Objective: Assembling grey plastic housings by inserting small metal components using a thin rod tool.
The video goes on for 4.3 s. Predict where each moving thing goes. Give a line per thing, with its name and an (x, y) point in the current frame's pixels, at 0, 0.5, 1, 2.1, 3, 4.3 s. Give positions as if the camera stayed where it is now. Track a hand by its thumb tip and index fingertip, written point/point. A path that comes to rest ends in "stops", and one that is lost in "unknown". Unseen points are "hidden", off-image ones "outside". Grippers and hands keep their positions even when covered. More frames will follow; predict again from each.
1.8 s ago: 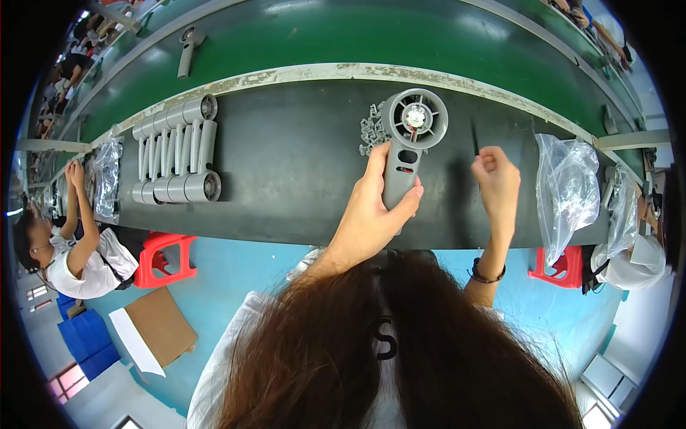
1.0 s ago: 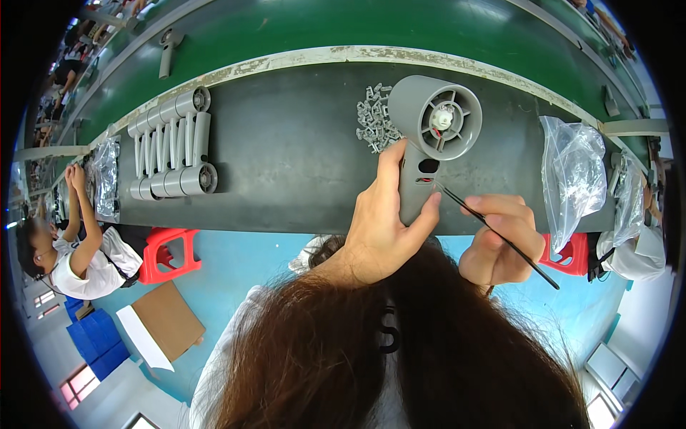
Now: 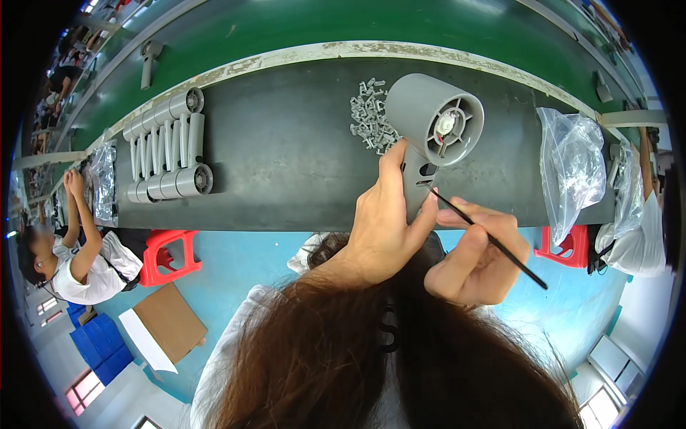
grey handheld fan housing: (427, 150) (440, 156) (438, 157) (433, 156) (434, 154) (375, 126)
thin black tweezers: (488, 237) (504, 209) (505, 222) (498, 223) (506, 216) (468, 135)
left hand: (431, 195)/(403, 141) (440, 213)/(430, 153) (438, 211)/(427, 151) (432, 197)/(408, 141) (433, 195)/(409, 139) (388, 171)/(378, 136)
right hand: (477, 227)/(482, 212) (532, 218)/(522, 195) (518, 231)/(517, 208) (482, 211)/(487, 204) (518, 218)/(515, 197) (439, 124)/(442, 113)

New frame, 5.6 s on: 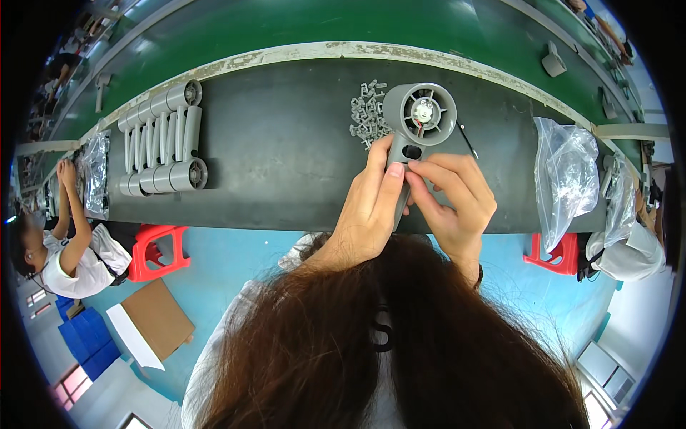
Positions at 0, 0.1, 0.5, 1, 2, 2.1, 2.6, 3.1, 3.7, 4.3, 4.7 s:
grey handheld fan housing: (414, 140) (412, 141) (413, 144) (416, 149) (410, 131) (405, 108) outside outside stops
grey handheld fan housing: (553, 61) (553, 61) (553, 61) (553, 61) (553, 61) (553, 61) (521, 35) (471, 74) (441, 142) (356, 111) (360, 111)
left hand: (393, 161)/(404, 140) (390, 160)/(402, 142) (394, 161)/(404, 144) (405, 179)/(392, 141) (407, 155)/(407, 137) (402, 138)/(397, 122) (363, 5)/outside (428, 71)/(429, 82) (425, 177)/(423, 145) (369, 146)/(368, 127) (378, 152)/(372, 134)
right hand: (413, 174)/(418, 164) (414, 177)/(419, 165) (409, 182)/(415, 172) (418, 174)/(416, 136) (458, 155)/(435, 124) (481, 147)/(456, 117) (500, 33)/(537, 48) (512, 92)/(459, 45) outside (437, 150)/(430, 135) (418, 150)/(418, 145)

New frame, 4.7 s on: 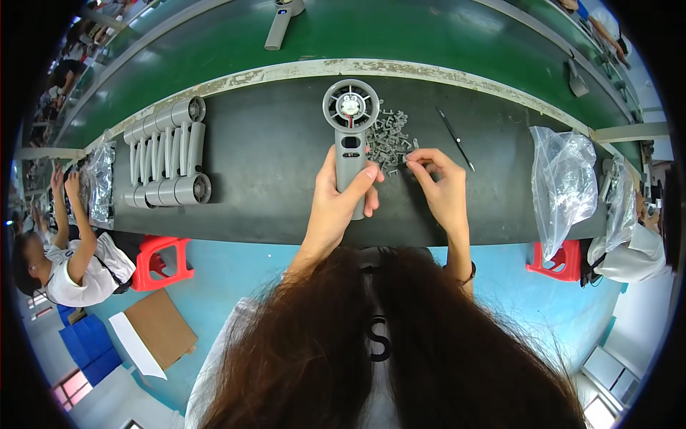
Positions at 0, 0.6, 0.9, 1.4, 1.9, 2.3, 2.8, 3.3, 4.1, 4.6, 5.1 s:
grey handheld fan housing: (350, 135) (375, 144) (395, 159) (398, 170) (397, 177) (411, 185) (405, 182) (408, 185) (421, 201) (415, 211) (409, 205)
small grey plastic button: (405, 159) (410, 183) (393, 180) (395, 185) (394, 187) (398, 188) (403, 190) (409, 191) (423, 211) (416, 215) (413, 214)
left hand: (374, 168)/(369, 151) (394, 177)/(387, 154) (374, 172)/(395, 161) (380, 180)/(394, 162) (388, 186)/(396, 167) (397, 195)/(396, 170) (395, 193)/(394, 172) (385, 195)/(400, 167) (397, 201)/(417, 182) (400, 208)/(418, 182) (404, 212)/(410, 182)
right hand: (414, 164)/(414, 160) (413, 193)/(418, 183) (406, 186)/(413, 177) (408, 193)/(413, 184) (408, 195)/(419, 172) (412, 198)/(413, 156) (414, 191)/(411, 155) (411, 199)/(422, 190) (424, 214)/(433, 208) (417, 219)/(430, 211) (416, 219)/(422, 214)

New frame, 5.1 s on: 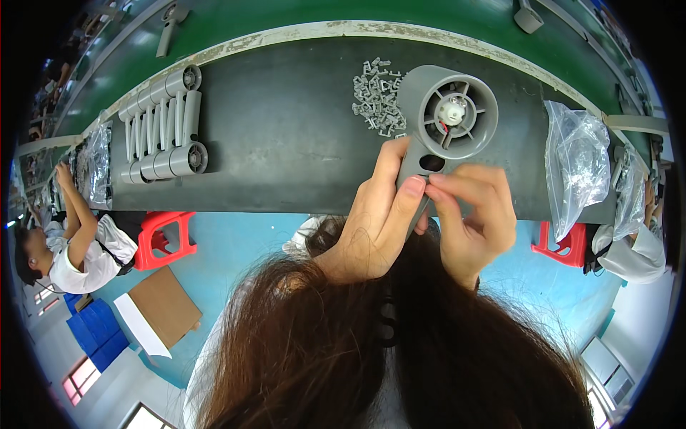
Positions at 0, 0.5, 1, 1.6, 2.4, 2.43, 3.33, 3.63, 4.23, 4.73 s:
grey handheld fan housing: (436, 147) (445, 154) (447, 152) (425, 114) outside outside outside stops
grey handheld fan housing: (527, 17) (527, 17) (527, 17) (527, 17) outside outside (411, 112) (407, 118) (416, 124) (443, 144)
thin black tweezers: (471, 109) (471, 109) (471, 109) (471, 109) (471, 109) (471, 109) (471, 109) (471, 109) (484, 116) (532, 201)
left hand: (416, 175)/(422, 145) (418, 183)/(414, 140) (415, 174)/(424, 141) (422, 142)/(417, 131) outside outside (429, 155)/(425, 126) (429, 165)/(421, 129) (434, 178)/(428, 137) (448, 197)/(444, 156)
right hand: (428, 185)/(437, 179) (433, 185)/(432, 135) (452, 178)/(436, 133) (481, 148)/(451, 111) outside/(490, 0) outside (425, 119)/(424, 106) (427, 113)/(428, 105) (490, 106)/(488, 103) (524, 207)/(529, 184)

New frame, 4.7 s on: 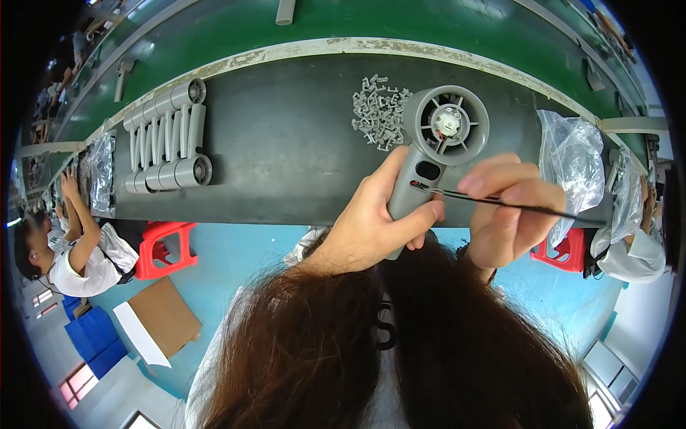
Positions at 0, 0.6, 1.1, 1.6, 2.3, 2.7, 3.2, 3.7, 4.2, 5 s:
grey handheld fan housing: (432, 159) (431, 162) (433, 162) (407, 138) (383, 124) (378, 125) (383, 131) (412, 138) stops
thin black tweezers: (512, 206) (499, 217) (499, 204) (467, 98) (462, 117) stops
small grey plastic button: hidden hidden hidden hidden (430, 136) (424, 152) (408, 166) (401, 163) (407, 164) hidden
left hand: (441, 207)/(437, 168) (442, 210)/(436, 174) (441, 212)/(435, 177) (420, 181)/(411, 150) (400, 158)/(382, 132) (413, 167)/(380, 128) (407, 170)/(379, 133) (379, 148)/(404, 138) (395, 156)/(406, 141) (395, 162)/(393, 132)
right hand: (509, 213)/(514, 191) (474, 218)/(481, 200) (469, 197)/(472, 185) (474, 112)/(472, 99) (434, 137)/(427, 123) (426, 158)/(424, 143) (417, 173)/(419, 163) (411, 169)/(417, 159) (412, 177)/(421, 162) (428, 163)/(426, 131)

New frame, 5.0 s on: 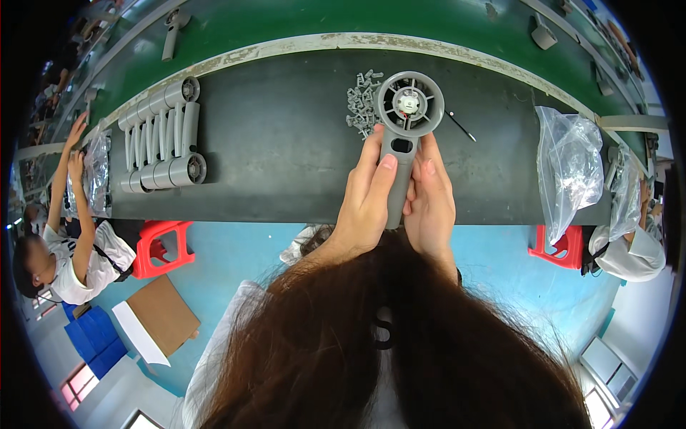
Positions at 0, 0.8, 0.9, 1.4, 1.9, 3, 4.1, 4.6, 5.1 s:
grey handheld fan housing: (403, 137) (382, 33) (367, 3) outside (259, 7) stops
grey handheld fan housing: (542, 34) (542, 34) (542, 34) (516, 17) (468, 15) (342, 105) (374, 112) (403, 123) (406, 125)
small grey plastic button: hidden hidden hidden hidden hidden (406, 92) (411, 158) (398, 149) (400, 150)
left hand: (389, 157)/(388, 126) (388, 73)/(374, 57) (374, 37)/(358, 24) outside (322, 26)/(341, 26) (367, 139)/(361, 127) (407, 161)/(388, 135) (373, 140)/(394, 130) (389, 145)/(396, 130)
right hand: (424, 159)/(422, 125) (505, 138)/(485, 101) (517, 130)/(496, 94) (501, 19)/(536, 34) (511, 22)/(491, 6) (416, 94)/(417, 86) (418, 167)/(417, 154) (407, 158)/(411, 144) (413, 159)/(414, 146)

